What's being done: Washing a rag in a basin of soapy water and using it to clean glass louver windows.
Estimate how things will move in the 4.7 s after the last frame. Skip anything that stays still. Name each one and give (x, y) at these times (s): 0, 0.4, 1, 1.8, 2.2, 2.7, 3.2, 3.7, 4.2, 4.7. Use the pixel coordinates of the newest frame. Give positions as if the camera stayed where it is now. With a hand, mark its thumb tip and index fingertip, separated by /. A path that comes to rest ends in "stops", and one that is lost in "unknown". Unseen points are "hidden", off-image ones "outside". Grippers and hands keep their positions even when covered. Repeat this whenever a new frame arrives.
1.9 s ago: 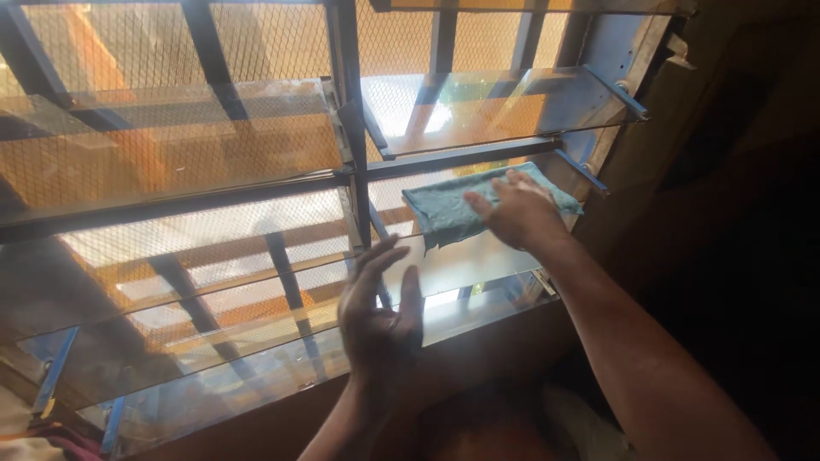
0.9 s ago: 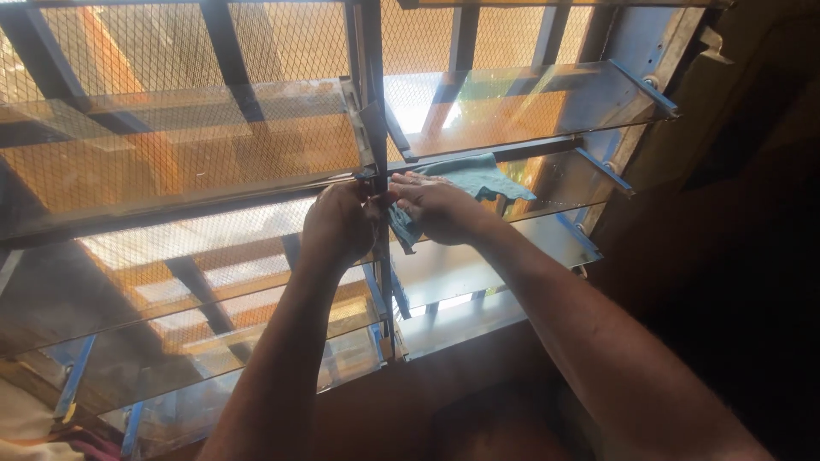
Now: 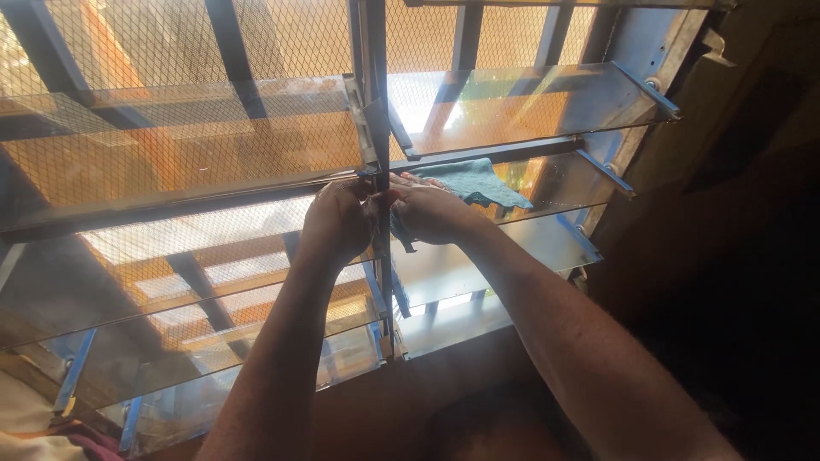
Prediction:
teal cleaning rag: (459, 188) (467, 195) (475, 200) (539, 169) (556, 169) (518, 193) (485, 210) (550, 199) (563, 185) (571, 172)
left hand: (374, 194)/(383, 194) (380, 196)/(388, 196) (395, 195)/(385, 196) (393, 180)/(377, 199) (392, 182)/(379, 195) (394, 186)/(383, 197) (397, 188)/(381, 196) (396, 184)/(381, 192) stops
right hand: (395, 211)/(373, 196) (398, 219)/(394, 196) (400, 217)/(396, 188) (510, 171)/(511, 151) (527, 167)/(532, 148) (467, 198)/(468, 174) (442, 227)/(432, 202) (523, 211)/(501, 195) (552, 188)/(532, 174) (547, 180)/(542, 173)

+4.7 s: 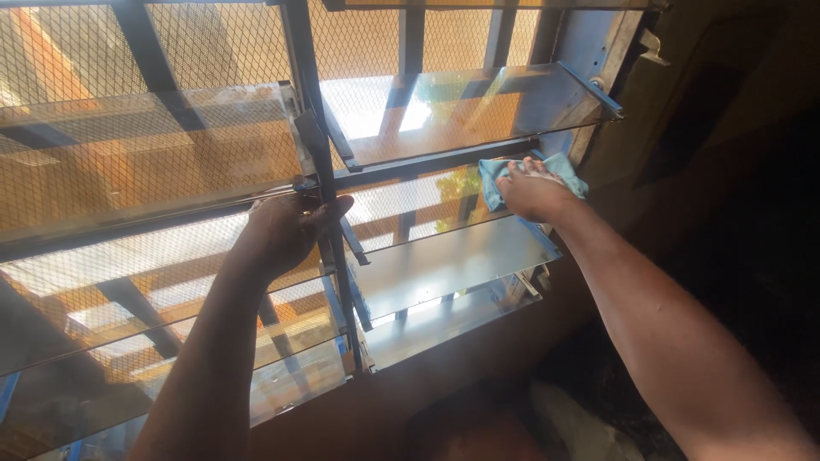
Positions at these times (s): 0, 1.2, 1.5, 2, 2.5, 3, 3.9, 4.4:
teal cleaning rag: (529, 179) (504, 168) (507, 167) (510, 165) (517, 163) (549, 160) (527, 165) (516, 179)
right hand: (507, 188)/(502, 181) (500, 163)/(513, 150) (501, 160)/(516, 149) (504, 163)/(519, 154) (508, 159)/(519, 163) (507, 171)/(499, 161) (540, 170)/(524, 154) (523, 188)/(507, 175)

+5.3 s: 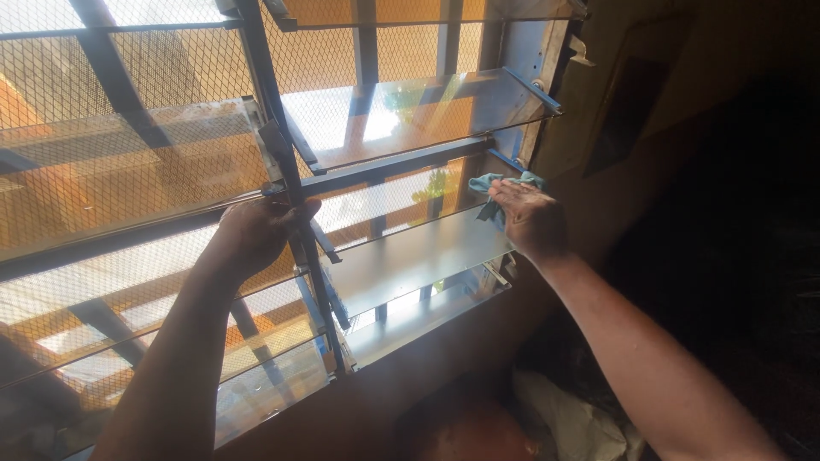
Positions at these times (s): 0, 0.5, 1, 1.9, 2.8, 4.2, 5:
teal cleaning rag: (497, 192) (542, 223) (572, 389) outside (444, 460) (409, 187) (340, 200)
left hand: (315, 202)/(302, 214) (313, 206)/(300, 212) (331, 246)/(294, 224) (432, 452)/(437, 445) outside/(438, 454) (321, 197)/(312, 190) (303, 191)/(313, 189)
right hand: (500, 193)/(489, 188) (576, 214)/(573, 205) (579, 336)/(569, 316) (478, 439)/(456, 448) outside/(465, 454) (419, 200)/(422, 176) (333, 218)/(328, 201)

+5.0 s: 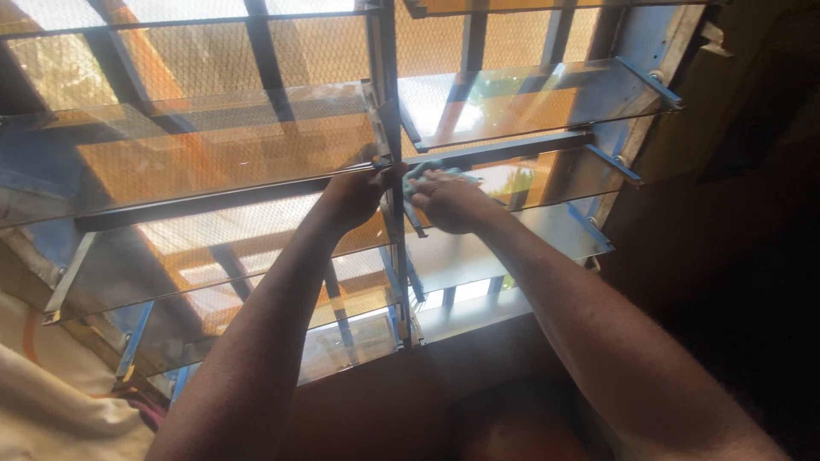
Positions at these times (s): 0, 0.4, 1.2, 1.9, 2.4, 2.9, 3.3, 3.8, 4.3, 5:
teal cleaning rag: (424, 179) (439, 174) (579, 157) (527, 169) (413, 184) (397, 195) (406, 206) (404, 187) (402, 186) (419, 266)
left hand: (394, 167)/(402, 166) (401, 166)/(406, 165) (416, 214)/(395, 175) (411, 210)/(397, 177) (407, 170)/(389, 167) (402, 171)/(389, 160) (405, 170)/(387, 158) (407, 169)/(385, 157) (402, 168)/(389, 158) (400, 212)/(385, 196)
right hand: (415, 196)/(412, 179) (433, 196)/(431, 177) (567, 165)/(578, 151) (534, 187)/(532, 172) (421, 184)/(421, 181) (393, 192)/(387, 190) (412, 224)/(410, 230) (404, 189)/(398, 191) (407, 194)/(397, 196) (446, 263)/(437, 248)

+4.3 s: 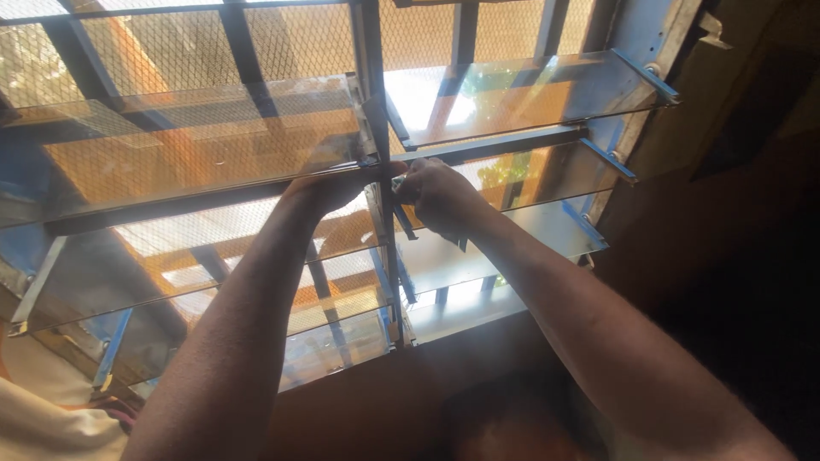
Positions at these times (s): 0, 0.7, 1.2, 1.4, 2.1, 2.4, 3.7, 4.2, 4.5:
teal cleaning rag: (402, 187) (423, 269) (397, 268) (425, 275) (421, 250) (417, 247) (425, 226) (479, 208) (494, 207)
left hand: (403, 168)/(388, 158) (402, 214)/(385, 198) (403, 213)/(384, 192) (404, 217)/(386, 176) (402, 218)/(387, 179) (403, 218)/(387, 177) (402, 216)/(384, 185) (403, 217)/(386, 191) (406, 214)/(389, 185)
right hand: (408, 195)/(397, 197) (451, 265)/(440, 249) (406, 262)/(399, 255) (450, 261)/(440, 257) (442, 237)/(426, 225) (438, 230)/(413, 218) (436, 188)/(407, 182) (441, 186)/(443, 176) (496, 167)/(477, 151)

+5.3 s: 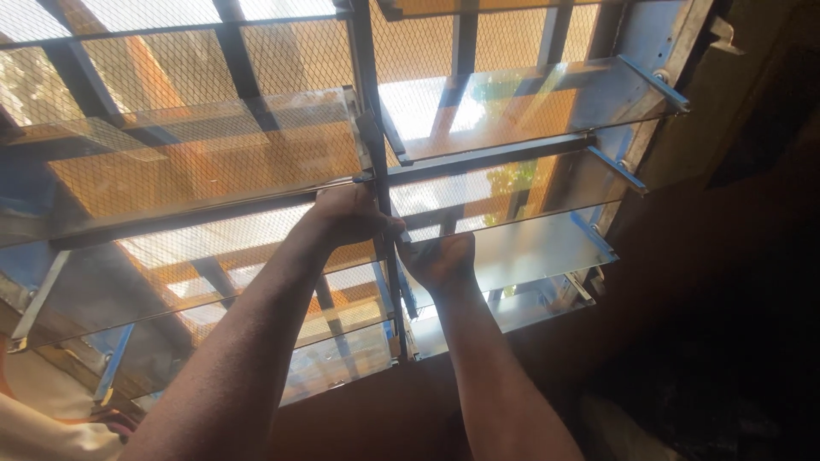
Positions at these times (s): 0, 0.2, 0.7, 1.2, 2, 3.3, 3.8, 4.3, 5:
teal cleaning rag: (429, 241) (426, 249) (433, 258) (430, 259) (450, 256) (471, 262) (539, 239) (565, 229) (551, 209)
left hand: (402, 226)/(388, 207) (401, 225)/(386, 220) (400, 226)/(385, 219) (400, 229)/(386, 215) (401, 228)/(385, 203) (403, 226)/(390, 188) (405, 226)/(389, 192) (404, 229)/(387, 193) (399, 229)/(384, 211)
right hand: (454, 195)/(419, 185) (443, 211)/(415, 200) (459, 236)/(417, 213) (449, 230)/(422, 215) (506, 237)/(442, 215) (552, 233)/(459, 219) (624, 220)/(529, 192) (639, 229)/(572, 185) (584, 178)/(567, 154)

